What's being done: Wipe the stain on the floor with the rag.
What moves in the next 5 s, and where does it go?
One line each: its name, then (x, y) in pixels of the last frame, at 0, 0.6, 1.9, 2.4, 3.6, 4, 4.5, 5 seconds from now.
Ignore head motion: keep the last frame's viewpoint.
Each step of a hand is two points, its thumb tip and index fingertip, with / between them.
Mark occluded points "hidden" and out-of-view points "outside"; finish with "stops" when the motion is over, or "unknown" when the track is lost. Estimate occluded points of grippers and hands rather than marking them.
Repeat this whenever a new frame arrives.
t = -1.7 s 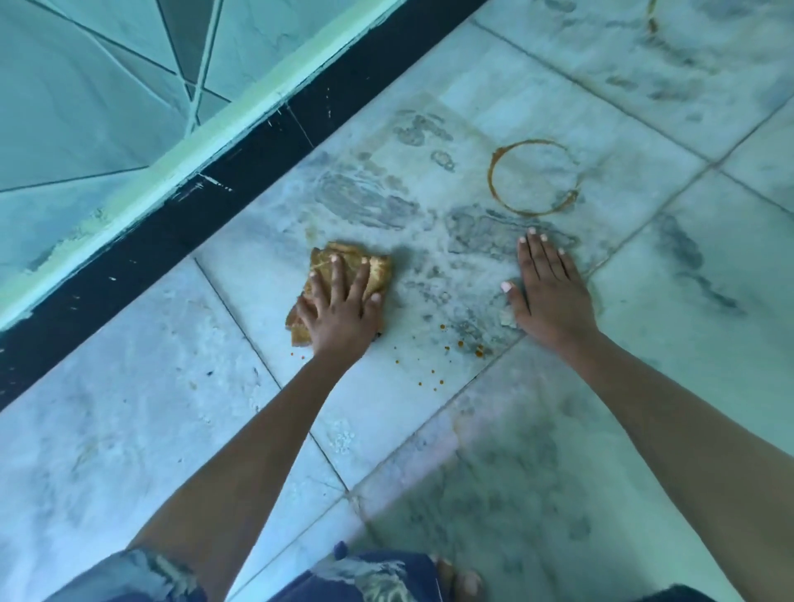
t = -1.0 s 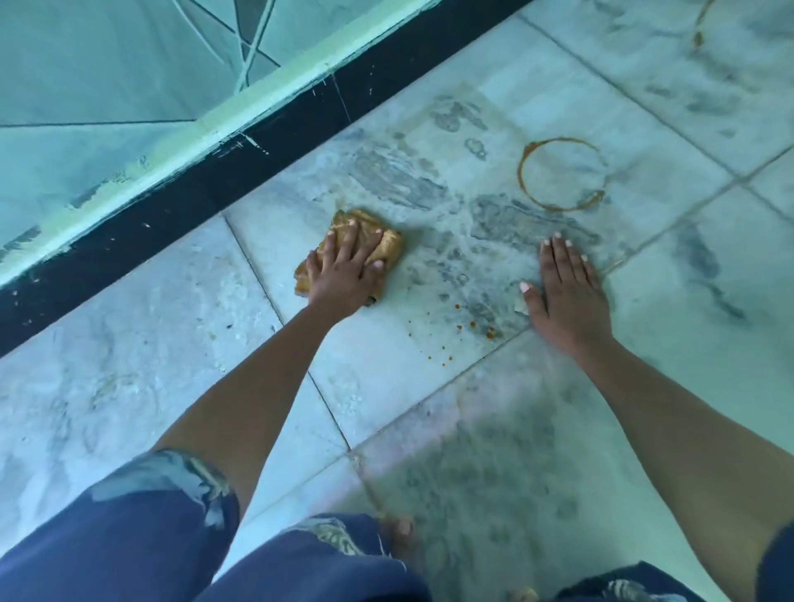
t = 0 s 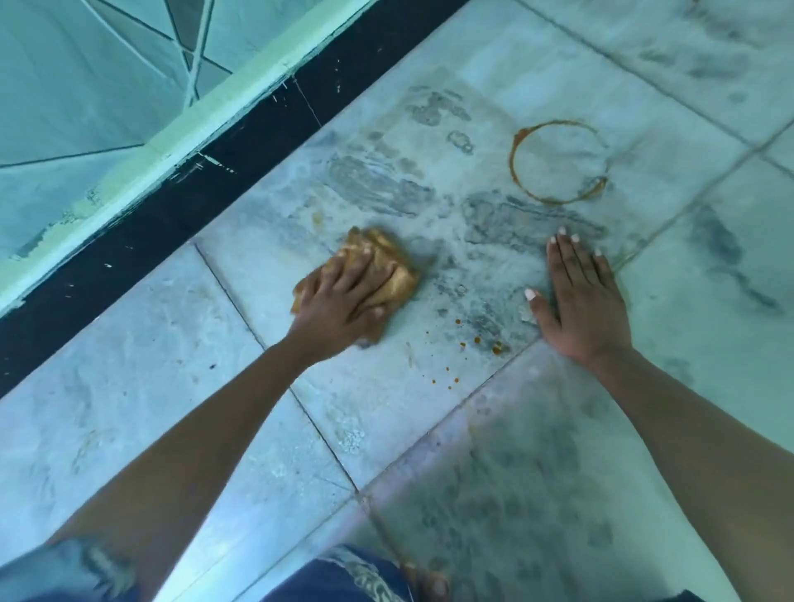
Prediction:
orange-brown patterned rag: (360, 281) (360, 309) (460, 267) (428, 273) (424, 361) (438, 223) (436, 205) (396, 259)
left hand: (383, 307)/(384, 261) (389, 341)/(395, 294) (497, 301)/(504, 260) (462, 305)/(469, 261) (450, 400)/(469, 357) (474, 245)/(474, 205) (465, 228)/(471, 196) (415, 284)/(427, 247)
right hand: (532, 287)/(556, 243) (546, 326)/(570, 284) (565, 344)/(592, 299) (564, 343)/(592, 295) (567, 344)/(594, 298) (567, 344)/(607, 299) stops

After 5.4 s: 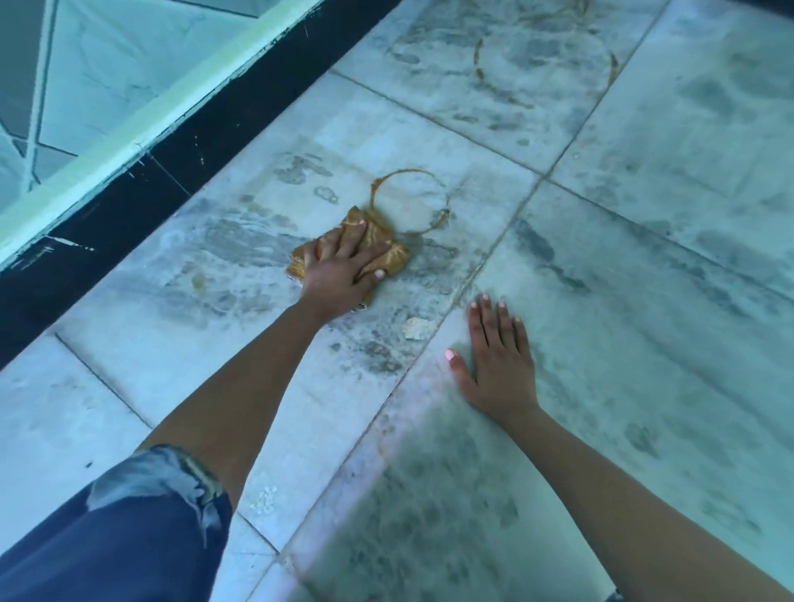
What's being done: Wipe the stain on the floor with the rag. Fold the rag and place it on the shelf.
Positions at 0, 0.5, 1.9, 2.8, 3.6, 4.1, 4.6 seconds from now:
orange-brown patterned rag: (351, 252) (369, 343) hidden hidden hidden hidden hidden
left hand: (381, 269)/(385, 242) (358, 333)/(371, 337) unknown

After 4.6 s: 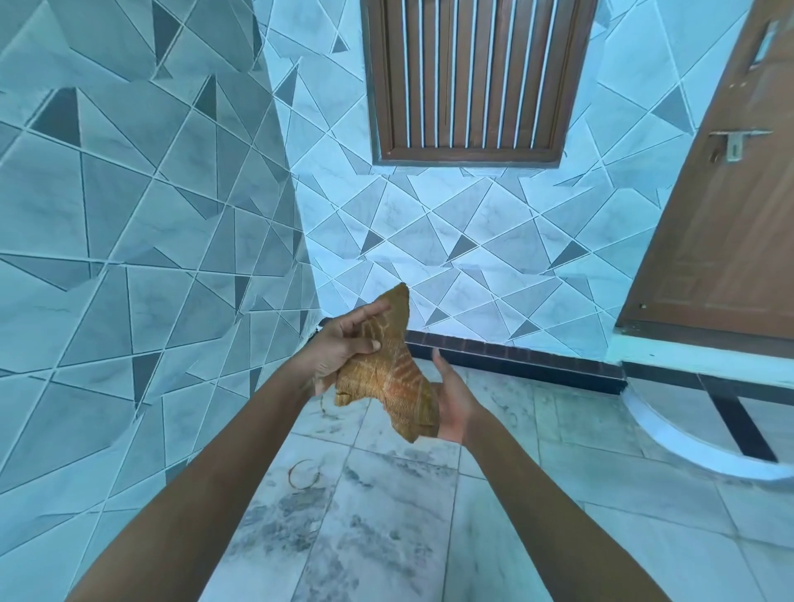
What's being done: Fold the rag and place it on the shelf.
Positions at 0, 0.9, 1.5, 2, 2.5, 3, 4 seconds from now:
orange-brown patterned rag: (388, 369) (370, 394) (371, 385) (381, 425) (556, 483) outside hidden
left hand: (381, 351)/(394, 306) (337, 392)/(343, 348) (339, 346)/(339, 357) (359, 409)/(362, 398) (540, 457)/(537, 443) outside unknown
right hand: (432, 351)/(387, 392) (389, 384)/(382, 352) (396, 334)/(395, 344) (396, 414)/(404, 409) (568, 488)/(593, 465) outside unknown

